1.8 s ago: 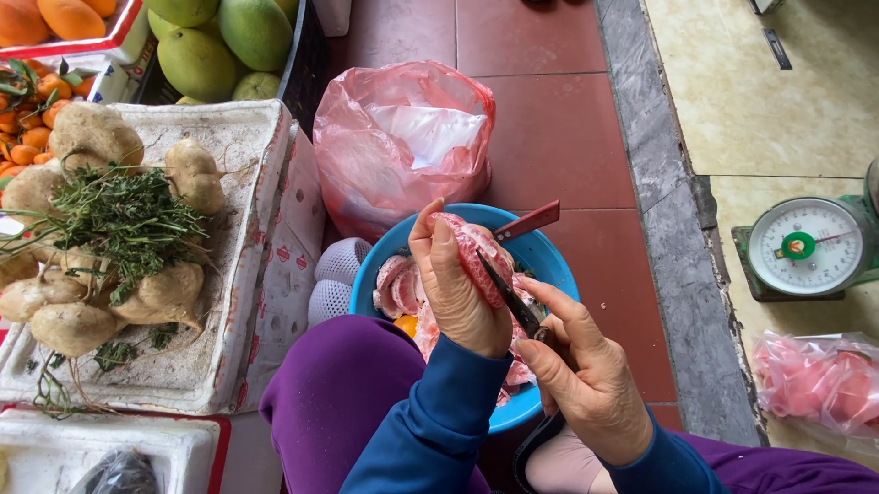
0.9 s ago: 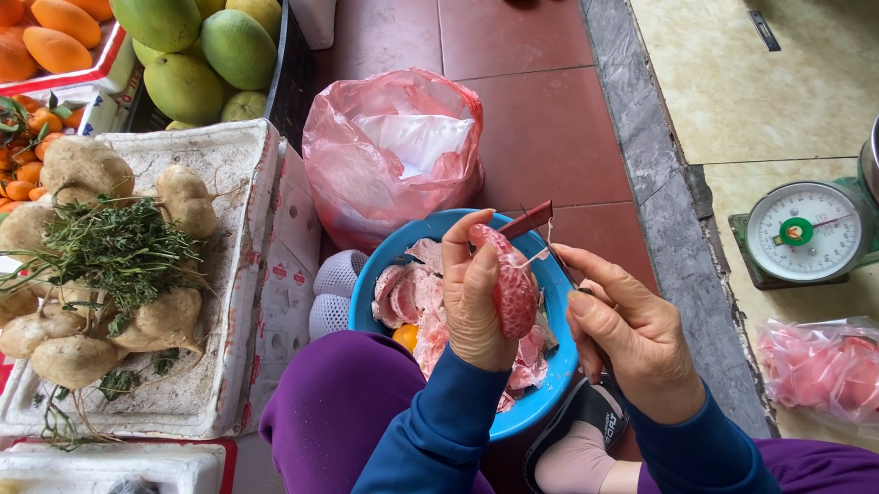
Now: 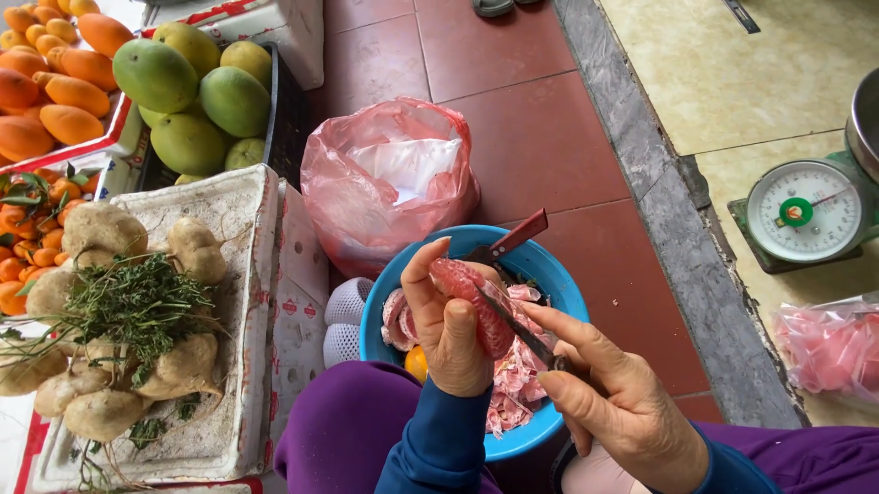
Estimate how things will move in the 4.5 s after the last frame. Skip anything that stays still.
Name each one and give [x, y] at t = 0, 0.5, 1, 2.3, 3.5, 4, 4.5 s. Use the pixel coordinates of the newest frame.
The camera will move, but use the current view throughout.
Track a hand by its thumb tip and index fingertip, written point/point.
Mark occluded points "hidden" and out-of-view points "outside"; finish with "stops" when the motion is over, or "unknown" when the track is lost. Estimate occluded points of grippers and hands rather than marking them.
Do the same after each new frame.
peeled pink pomelo segment: [477, 302] [493, 312] [499, 315] [485, 299] [436, 298] [455, 298] [436, 313]
small knife with brown wooden handle: [538, 346] [536, 329] [541, 326] [541, 318] [483, 403] stops
left hand: [461, 303]/[440, 245] [492, 325]/[456, 250] [497, 324]/[452, 243] [476, 292]/[438, 223] [368, 274]/[399, 236] [401, 272]/[422, 243] [378, 293]/[396, 254]
right hand: [553, 382]/[529, 309] [545, 373]/[520, 300] [568, 358]/[525, 307] [555, 357]/[528, 298] [512, 326]/[512, 324] [550, 303]/[538, 295] [557, 280]/[555, 300]

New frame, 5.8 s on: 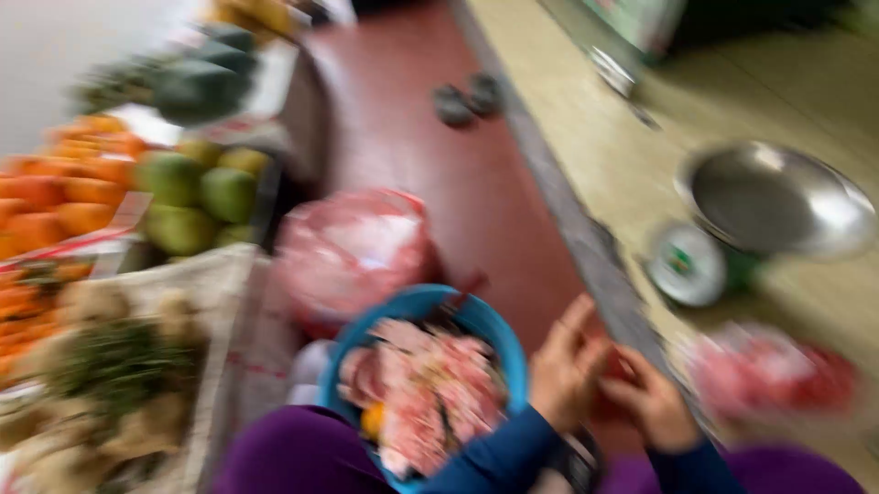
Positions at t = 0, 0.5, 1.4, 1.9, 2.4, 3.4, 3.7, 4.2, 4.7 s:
peeled pink pomelo segment: [608, 368] outside [734, 342] hidden hidden hidden hidden hidden hidden
small knife with brown wooden handle: [448, 423] [448, 423] [448, 423] [448, 423] [448, 423] [453, 439] [489, 394] [505, 414] [454, 425]
pink pomelo segment with pith and membrane: hidden hidden hidden hidden hidden [453, 357] [442, 358] [477, 389] [440, 373]
clear plastic bag of pomelo segments: [766, 373] [765, 360] [749, 359] [745, 357] [682, 376] stops
left hand: [602, 348]/[586, 305] [746, 378]/[733, 308] [666, 348]/[661, 298] [691, 371]/[697, 319] [415, 352]/[404, 343] [399, 375]/[386, 370] [432, 360]/[424, 349] [464, 375]/[470, 368] [426, 358]/[431, 351]
right hand: [613, 388]/[606, 350] outside [721, 358]/[748, 347] [735, 356]/[744, 362] unknown

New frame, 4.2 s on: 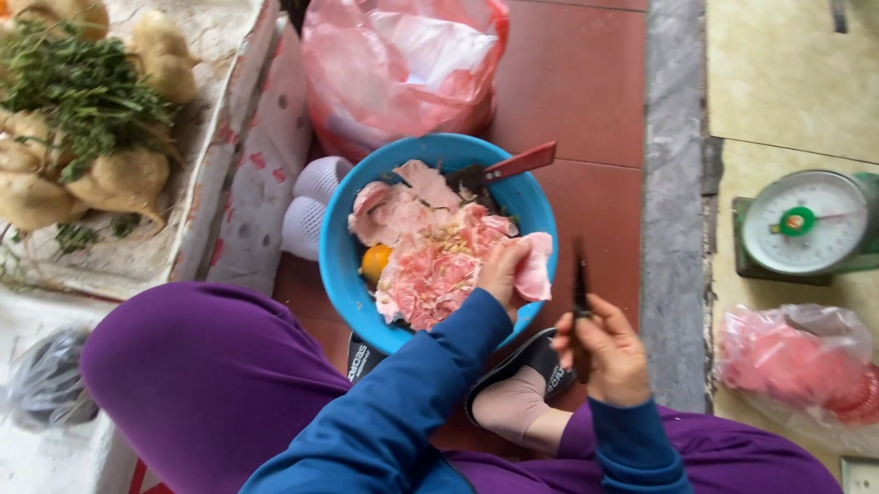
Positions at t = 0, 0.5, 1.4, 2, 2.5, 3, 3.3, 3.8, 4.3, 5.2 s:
small knife with brown wooden handle: [581, 309] [537, 303] [534, 298] [536, 274] [540, 267] [561, 259] [566, 266] [560, 244] [567, 257] [582, 252]
pink pomelo segment with pith and membrane: [534, 266] [515, 238] [513, 230] [527, 233] [533, 238] [540, 246] [536, 241] [543, 251] stops
left hand: [522, 247]/[528, 241] [498, 215]/[504, 209] [498, 209]/[504, 208] [510, 212]/[516, 211] [521, 212]/[530, 215] [540, 211]/[538, 223] [535, 211]/[543, 213] [541, 218]/[545, 216] [535, 222]/[548, 226] [542, 222]/[558, 213]
right hand: [589, 323]/[586, 294] [538, 330]/[547, 283] [534, 311]/[535, 272] [529, 296]/[542, 261] [539, 293]/[554, 247] [565, 278]/[570, 240] [569, 285]/[572, 241] [556, 266]/[562, 228] [564, 285]/[571, 235] [593, 258]/[583, 221]

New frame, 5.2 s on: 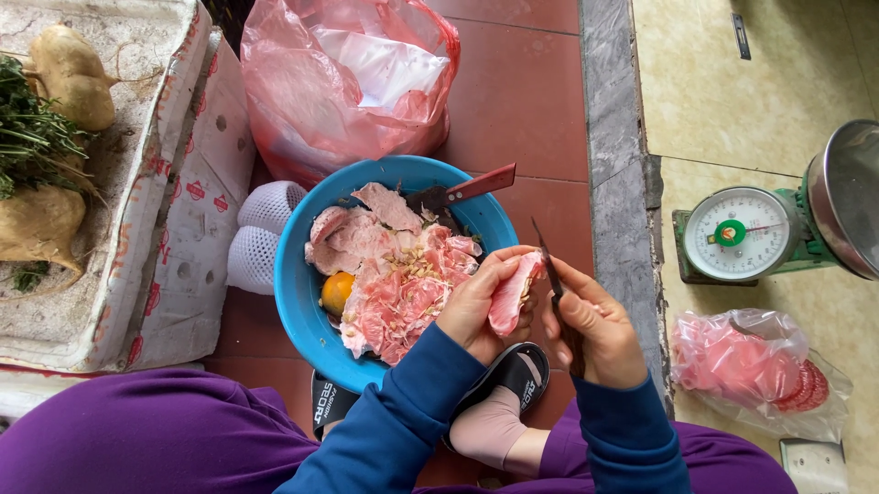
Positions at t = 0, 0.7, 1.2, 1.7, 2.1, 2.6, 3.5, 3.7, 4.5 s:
small knife with brown wooden handle: [559, 295] [556, 292] [574, 274] [516, 288] [512, 289] [486, 300] [460, 375] stops
pink pomelo segment with pith and membrane: [514, 292] [524, 285] [515, 287] [458, 267] [429, 257] [414, 248] [418, 247] [436, 250] [468, 259]
left hand: [512, 259]/[525, 247] [539, 291]/[539, 265] [525, 283]/[533, 249] [452, 251]/[454, 231] [416, 243]/[415, 226] [403, 232]/[400, 214] [428, 225]/[420, 204] [440, 229]/[433, 204] [482, 244]/[459, 210]
right hand: [567, 297]/[553, 257] [578, 295]/[562, 266] [598, 271]/[575, 249] [531, 269]/[518, 266] [530, 269]/[522, 262] [497, 291]/[498, 280] [507, 292]/[507, 296] [497, 299]/[499, 312] [500, 260]/[499, 274]

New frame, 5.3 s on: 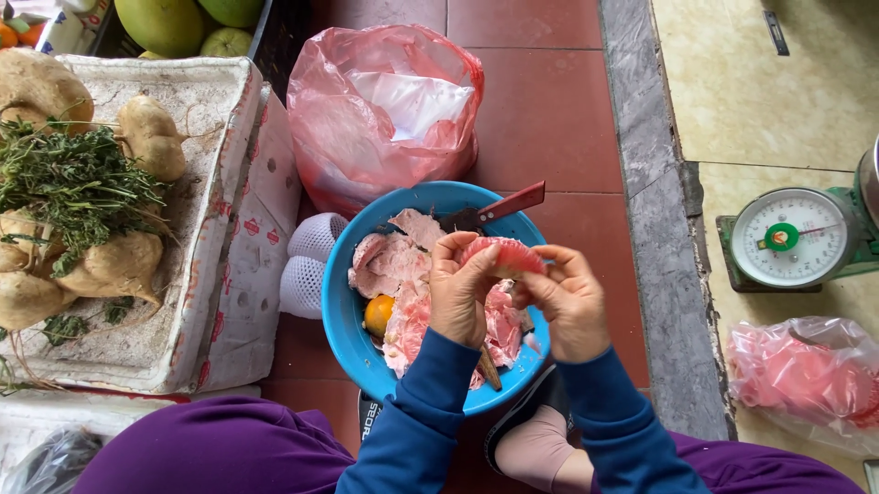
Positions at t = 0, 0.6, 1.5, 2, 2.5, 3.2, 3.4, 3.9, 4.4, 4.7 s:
pink pomelo segment with pith and membrane: [500, 258] [534, 270] [526, 297] [515, 300] [518, 308] [514, 312] [510, 304] [530, 292] stops
left hand: [494, 247]/[468, 233] [527, 275]/[513, 248] [532, 282]/[532, 258] [527, 281]/[527, 256] [535, 287]/[533, 267] [523, 280]/[528, 274] [515, 266]/[516, 262] [523, 260]/[531, 250] [524, 262]/[533, 253] [544, 278]/[543, 250]
right hand: [525, 273]/[539, 251] [562, 262]/[572, 247] [560, 271]/[555, 278] [568, 273]/[566, 270] [558, 265]/[558, 276] [556, 277]/[553, 276] [551, 290]/[547, 277] [545, 290]/[547, 289] [554, 287]/[554, 286] [557, 274]/[556, 276]

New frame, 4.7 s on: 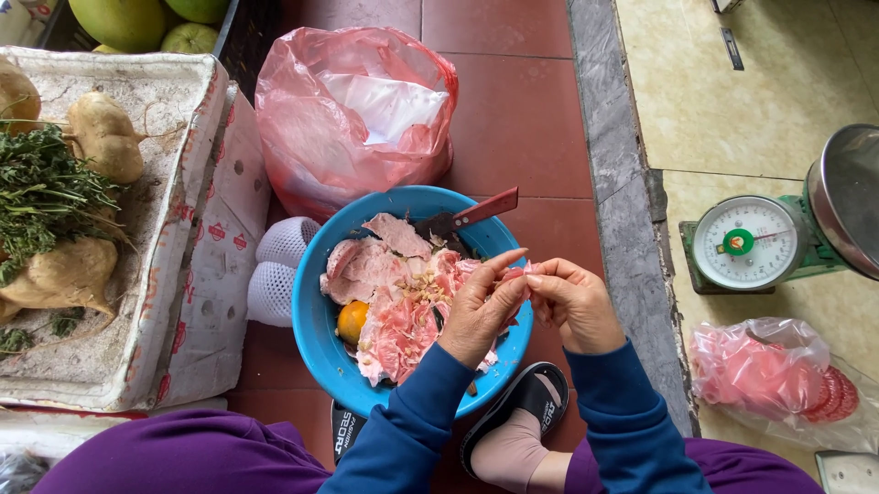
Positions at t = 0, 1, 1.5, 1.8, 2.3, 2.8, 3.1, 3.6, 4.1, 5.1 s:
pink pomelo segment with pith and membrane: [510, 288] [473, 277] [477, 276] [491, 283] [490, 283] [493, 288] [475, 283] [479, 287] [496, 292] [489, 281]
left hand: [522, 281]/[520, 252] [469, 254]/[463, 227] [475, 251]/[475, 231] [495, 264]/[501, 241] [492, 267]/[495, 247] [491, 267]/[501, 249] [476, 261]/[492, 243] [474, 261]/[490, 248] [491, 266]/[503, 260] [454, 253]/[486, 236]
right hand: [533, 276]/[533, 277] [480, 304]/[491, 305] [523, 293]/[529, 293] [551, 274]/[547, 248] [507, 273]/[512, 277] [523, 269]/[525, 278] [569, 239]/[573, 246] [511, 271]/[510, 260] [516, 262]/[523, 269] [504, 287]/[502, 281]

